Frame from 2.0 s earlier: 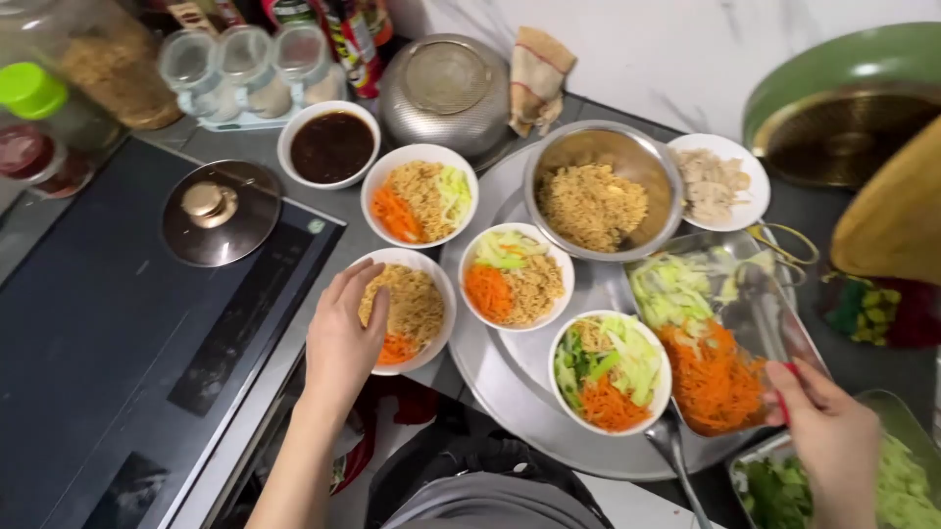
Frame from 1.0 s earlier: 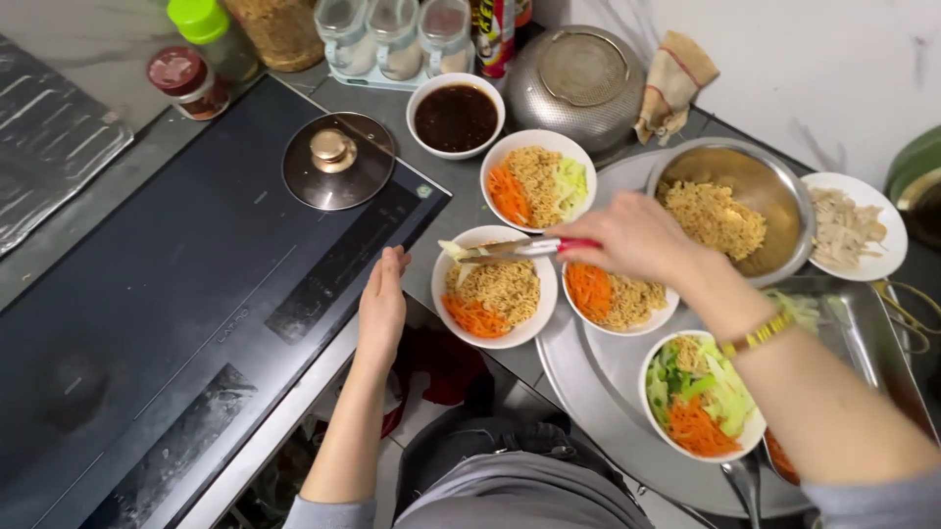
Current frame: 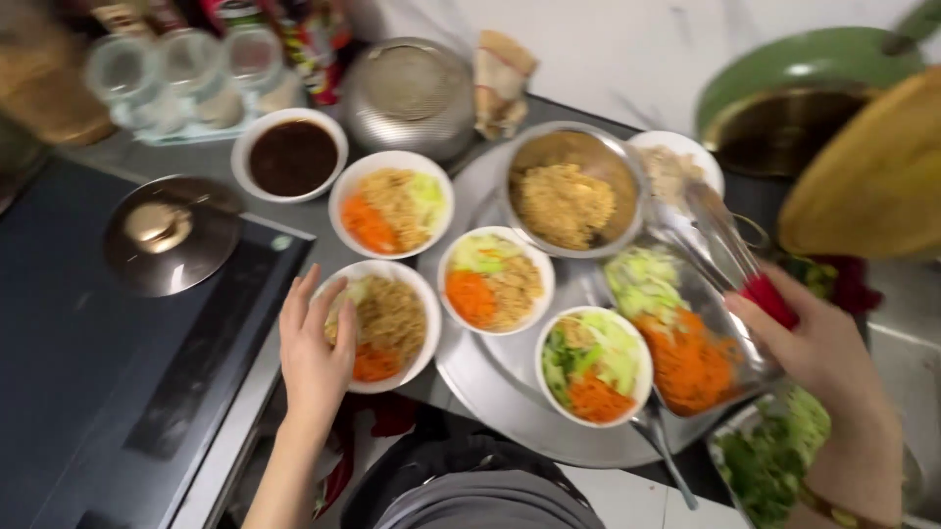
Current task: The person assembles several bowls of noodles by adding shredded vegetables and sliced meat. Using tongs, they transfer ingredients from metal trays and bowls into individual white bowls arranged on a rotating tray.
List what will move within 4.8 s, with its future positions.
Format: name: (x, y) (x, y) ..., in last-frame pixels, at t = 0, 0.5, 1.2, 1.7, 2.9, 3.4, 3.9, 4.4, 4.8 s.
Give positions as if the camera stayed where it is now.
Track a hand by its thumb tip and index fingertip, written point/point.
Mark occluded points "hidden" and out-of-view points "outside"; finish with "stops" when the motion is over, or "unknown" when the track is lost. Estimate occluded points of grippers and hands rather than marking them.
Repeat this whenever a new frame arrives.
metal tongs with red handles: (723, 262) (689, 299) (721, 309) (720, 328) (737, 322) (724, 324) (751, 330) (664, 278) (418, 276)
bunch of pale cucumber slices: hidden hidden hidden hidden hidden (690, 268) (711, 255) (597, 188) (344, 300)
left hand: (345, 307)/(343, 282) (456, 292)/(457, 266) (454, 306)/(451, 280) (469, 309)/(467, 282) (459, 308)/(455, 281) (460, 313)/(455, 284) (460, 311)/(456, 280) (277, 303)/(268, 283) (271, 331)/(261, 310)
right hand: (732, 298)/(747, 273) (682, 322)/(718, 313) (719, 343)/(735, 327) (717, 352)/(750, 350) (736, 352)/(755, 347) (725, 356)/(740, 352) (749, 363)/(765, 355) (690, 324)/(702, 292) (453, 284)/(436, 258)

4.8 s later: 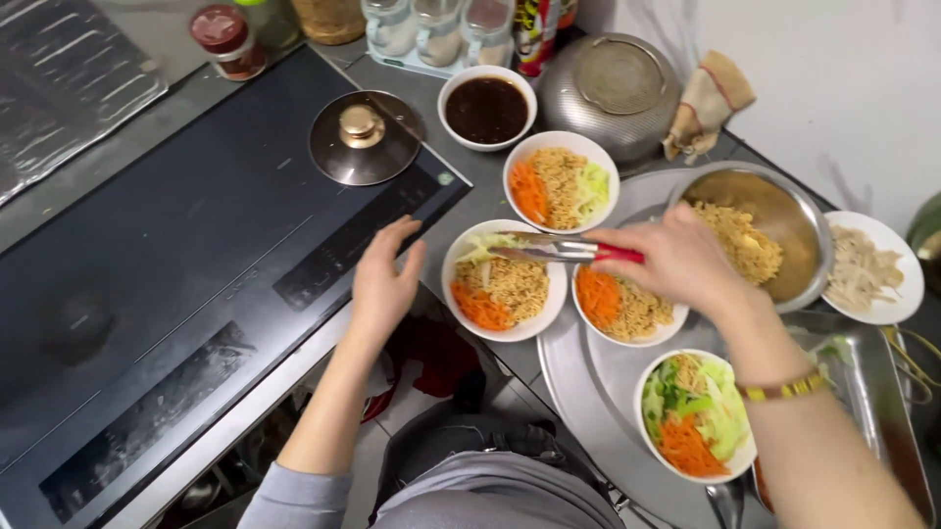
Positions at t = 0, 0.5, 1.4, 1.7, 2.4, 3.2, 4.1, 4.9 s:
metal tongs with red handles: (566, 250) (558, 230) (606, 238) (846, 364) outside outside outside (797, 399)
bunch of pale cucumber slices: (488, 244) (486, 247) (476, 260) stops
bunch of thin green shreds: hidden hidden hidden hidden hidden hidden outside (722, 296)
left hand: (420, 244)/(418, 223) (430, 256)/(429, 236) (447, 256)/(443, 235) (521, 264)/(532, 240) (675, 341)/(692, 321) (722, 369)/(738, 348) (722, 365)/(735, 346) (573, 277)/(582, 255)
right hand: (597, 270)/(589, 241) (587, 244)/(580, 204) (627, 270)/(625, 216) (835, 425)/(906, 372) outside outside outside (797, 438)/(817, 415)

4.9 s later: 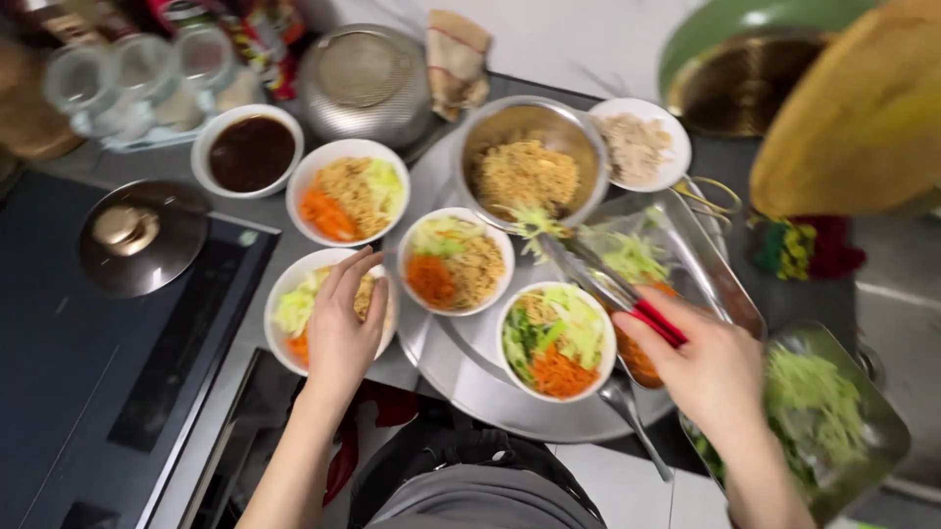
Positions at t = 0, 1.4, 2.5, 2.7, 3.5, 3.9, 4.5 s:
metal tongs with red handles: (615, 289) (550, 237) (780, 311) (879, 451) (844, 442) (802, 418) (831, 430)
bunch of thin green shreds: (535, 226) (481, 284) stops
left hand: (382, 281)/(383, 256) (462, 306)/(445, 300) (498, 293)/(498, 281) (564, 302)/(567, 290) (585, 322)/(593, 308) (573, 324)/(573, 307) (565, 318)/(567, 299)
right hand: (622, 324)/(638, 293) (585, 244)/(563, 213) (788, 369)/(809, 319) (879, 483)/(909, 496) (841, 471)/(853, 475) (792, 441)/(830, 461) (831, 462)/(854, 472)

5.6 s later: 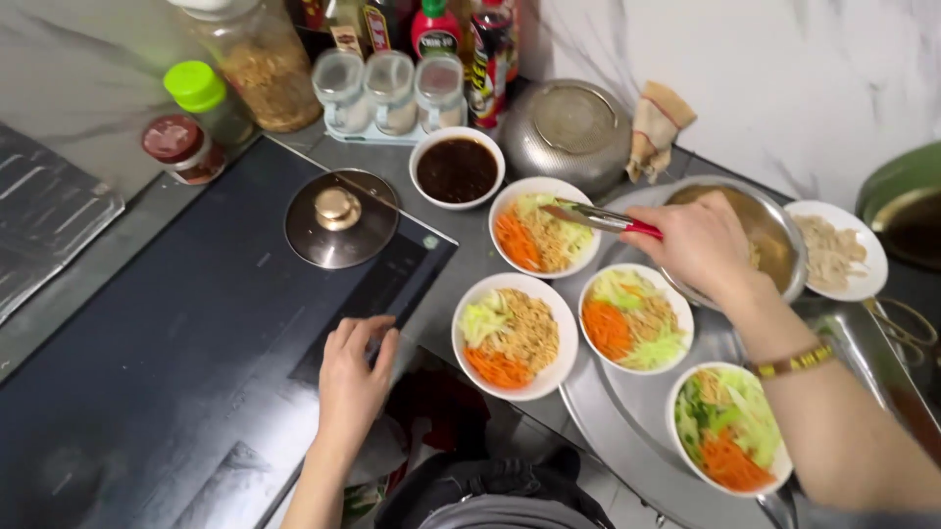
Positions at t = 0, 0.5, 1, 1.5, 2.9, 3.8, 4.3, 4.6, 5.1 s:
metal tongs with red handles: (603, 220) (570, 182) (592, 178) (628, 197) outside outside outside outside (735, 349)
bunch of thin green shreds: (541, 210) (523, 195) (530, 198) stops
bunch of thin green shreds: hidden hidden hidden hidden hidden outside outside outside (665, 274)
left hand: (392, 335)/(393, 323) (376, 320)/(378, 310) (398, 298)/(401, 288) (406, 305)/(409, 292) outside outside outside (687, 525)/(675, 504) (560, 447)/(551, 434)
right hand: (621, 237)/(623, 220) (591, 188)/(588, 165) (616, 187)/(617, 171) (647, 218)/(654, 192) outside outside outside outside (758, 398)/(768, 362)

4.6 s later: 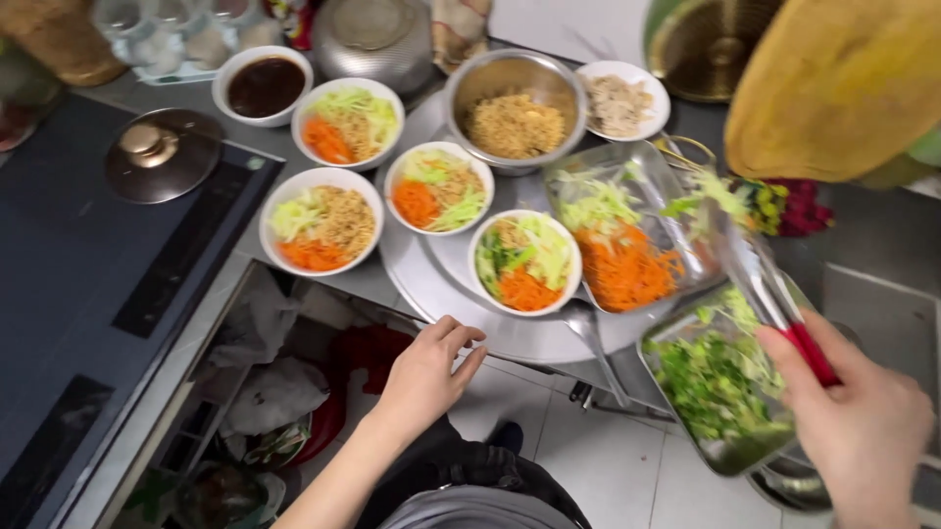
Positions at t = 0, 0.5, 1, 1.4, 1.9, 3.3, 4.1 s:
metal tongs with red handles: (765, 294) (495, 185) (380, 213) (359, 195) (368, 176) (765, 461) (802, 444)
bunch of thin green shreds: (709, 197) (437, 135) (356, 248) stops
left hand: (483, 351)/(481, 340) (361, 308)/(360, 302) (277, 276)/(276, 271) (277, 262)/(280, 257) (272, 250)/(276, 245) (528, 292)/(525, 276) (489, 302)/(488, 287)
right hand: (765, 332)/(793, 323) (509, 219)/(529, 193) (406, 204)/(396, 190) (388, 178)/(365, 168) (389, 168)/(374, 149) (761, 488)/(807, 497) (811, 489)/(838, 499)

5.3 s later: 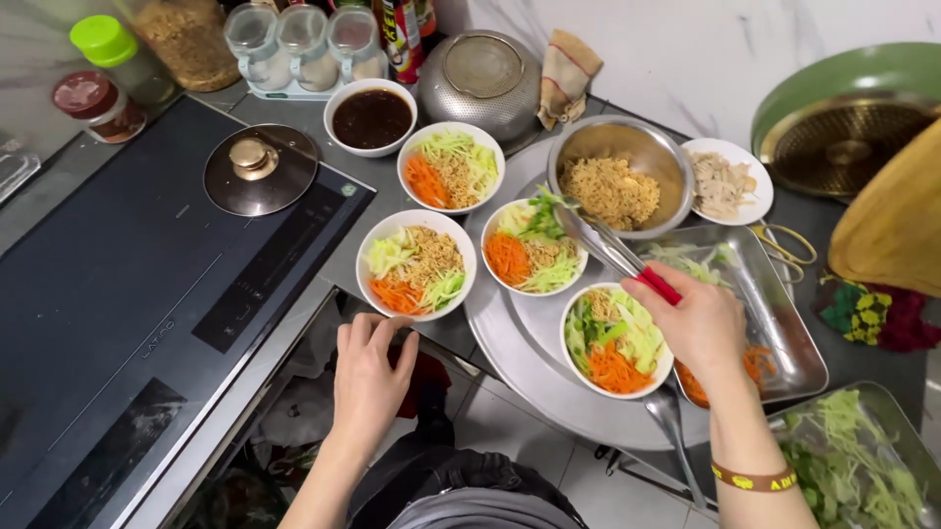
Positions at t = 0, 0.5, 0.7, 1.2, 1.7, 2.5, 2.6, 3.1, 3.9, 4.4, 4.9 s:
metal tongs with red handles: (612, 251) (602, 263) (601, 259) (608, 271) (611, 276) (632, 262) (617, 260) (585, 268) (937, 519) outside outside
steel mixing bowl of noodles: (620, 176) (620, 176) (620, 176) (620, 176) (624, 179) (616, 121) stops
bunch of chopped green herbs: (545, 215) (552, 231) (554, 231) (555, 232) (565, 234) (581, 231) stops
left hand: (414, 340)/(408, 329) (435, 339)/(430, 322) (447, 340)/(445, 326) (518, 246)/(520, 250) (564, 159)/(559, 162) (556, 222)/(562, 246) (532, 290)/(537, 288) (529, 292)/(511, 292) (527, 298)/(521, 277) (595, 369)/(597, 347) (572, 383)/(579, 365)
right hand: (626, 288)/(645, 270) (612, 288)/(632, 269) (612, 288)/(630, 264) (621, 301)/(643, 282) (619, 310)/(647, 292) (643, 286)/(659, 281) (629, 285)/(646, 274) (594, 294)/(609, 273) outside outside outside

